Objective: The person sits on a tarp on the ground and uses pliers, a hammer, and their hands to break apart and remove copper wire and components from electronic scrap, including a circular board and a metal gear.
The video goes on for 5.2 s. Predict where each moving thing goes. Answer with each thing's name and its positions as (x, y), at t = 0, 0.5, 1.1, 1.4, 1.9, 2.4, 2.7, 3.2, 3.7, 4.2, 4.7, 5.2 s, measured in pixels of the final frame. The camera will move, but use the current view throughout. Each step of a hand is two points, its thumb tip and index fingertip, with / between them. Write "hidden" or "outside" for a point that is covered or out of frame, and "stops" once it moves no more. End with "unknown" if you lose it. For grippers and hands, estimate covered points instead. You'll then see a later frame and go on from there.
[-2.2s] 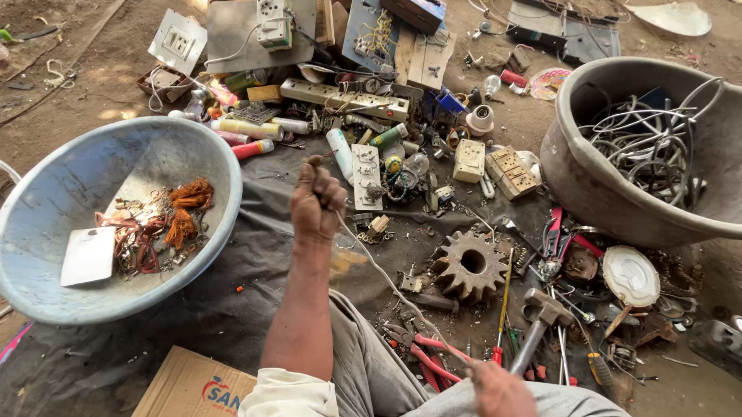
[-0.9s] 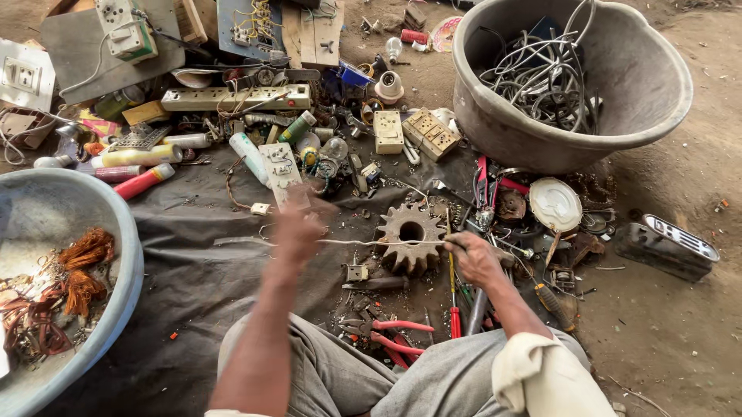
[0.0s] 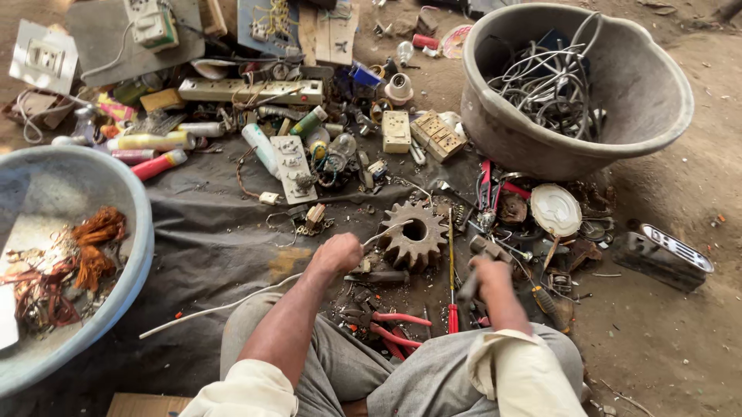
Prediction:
long grey insulated wire: (278, 285) (278, 286) (279, 290) (277, 292) (274, 289) (274, 290) (275, 283) (271, 283) (270, 280) (270, 279) (269, 285) (264, 291)
metal hammer: (479, 271) (453, 224) (404, 237) (419, 213) (447, 208) (410, 210) (404, 226) (407, 224) (486, 209) (444, 196) (435, 197) (413, 217)
right hand: (473, 264)/(487, 267) (451, 250)/(474, 223) (420, 265)/(431, 244) (436, 246)/(456, 219) (451, 240)/(453, 237) (431, 245)/(445, 220) (421, 256)/(435, 232) (420, 252)/(430, 223) (470, 240)/(467, 223) (456, 236)/(461, 232) (451, 239)/(452, 234) (437, 249)/(442, 247)

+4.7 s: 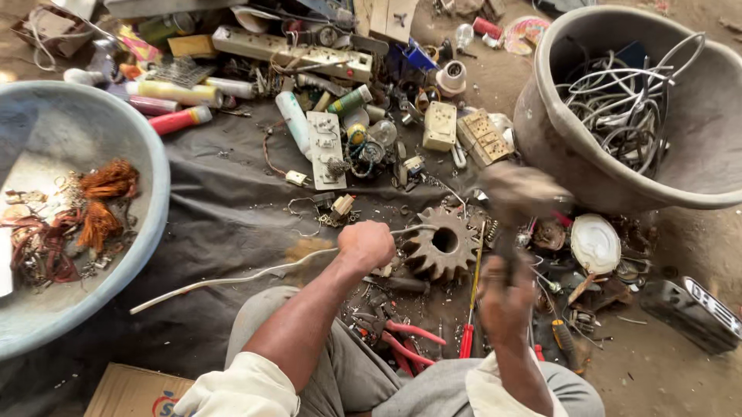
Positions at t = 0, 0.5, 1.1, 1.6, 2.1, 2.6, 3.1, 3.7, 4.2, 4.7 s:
long grey insulated wire: (285, 266) (279, 272) (284, 266) (286, 259) (291, 262) (297, 262) (301, 267) (300, 267) (288, 275) (314, 290)
metal hammer: (512, 226) (469, 236) (481, 234) (471, 236) (465, 240) (483, 232) (518, 239) (480, 238) (486, 268) (507, 250)
left hand: (381, 246)/(378, 248) (381, 246)/(377, 245) (381, 240)/(379, 242) (382, 242)/(378, 242) (385, 244)/(381, 245) (387, 244)/(386, 245) (389, 248)/(387, 250) (388, 250)/(386, 251) (382, 250)/(379, 254) (409, 269)/(405, 271)
right hand: (494, 262)/(493, 255) (470, 265)/(473, 262) (472, 262)/(470, 265) (467, 257)/(473, 252) (458, 258)/(467, 250) (468, 266)/(475, 246) (494, 267)/(494, 254) (474, 259)/(471, 257) (474, 266)/(471, 265) (482, 247)/(485, 242)

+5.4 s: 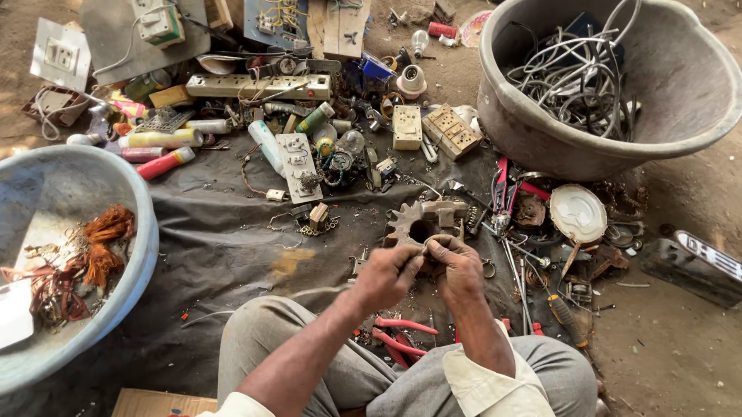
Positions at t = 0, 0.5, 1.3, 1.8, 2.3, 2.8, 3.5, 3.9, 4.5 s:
long grey insulated wire: (313, 291) (307, 304) (301, 305) (295, 296) (299, 300) (298, 298) (288, 270) (307, 284) (294, 288)
left hand: (418, 256)/(422, 250) (412, 259)/(414, 259) (397, 250)/(401, 242) (384, 245)/(391, 242) (398, 250)/(400, 246) (393, 250)/(394, 243) (400, 251)/(400, 240) (402, 248)/(405, 245) (380, 222)/(383, 227)
right hand: (434, 240)/(431, 237) (423, 246)/(416, 243) (401, 255)/(403, 248) (423, 247)/(417, 239) (415, 248)/(419, 249) (403, 258)/(402, 253) (414, 249)/(408, 247) (402, 256)/(394, 248) (373, 288)/(366, 288)

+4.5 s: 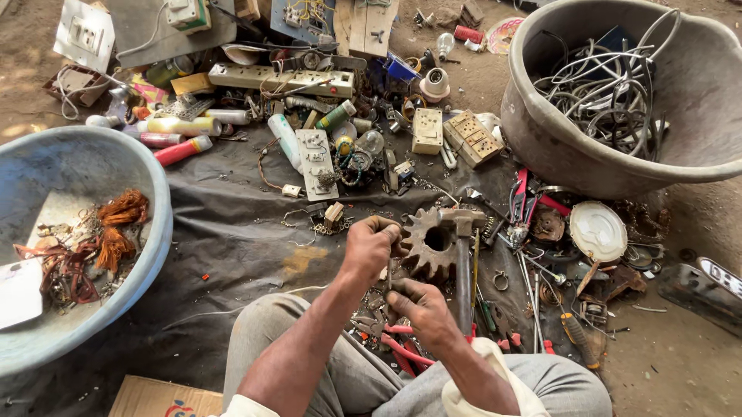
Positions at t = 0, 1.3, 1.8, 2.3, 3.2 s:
long grey insulated wire: (311, 288) (297, 260) (333, 252) (403, 239) (356, 289)
left hand: (400, 226)/(403, 232) (384, 248)/(392, 246) (410, 269)/(406, 264) (367, 247)/(357, 247) (266, 209)/(290, 215)
right hand: (391, 293)/(383, 293) (433, 255)/(428, 243) (461, 254)/(450, 253) (559, 249)/(547, 248) (454, 360)/(442, 367)

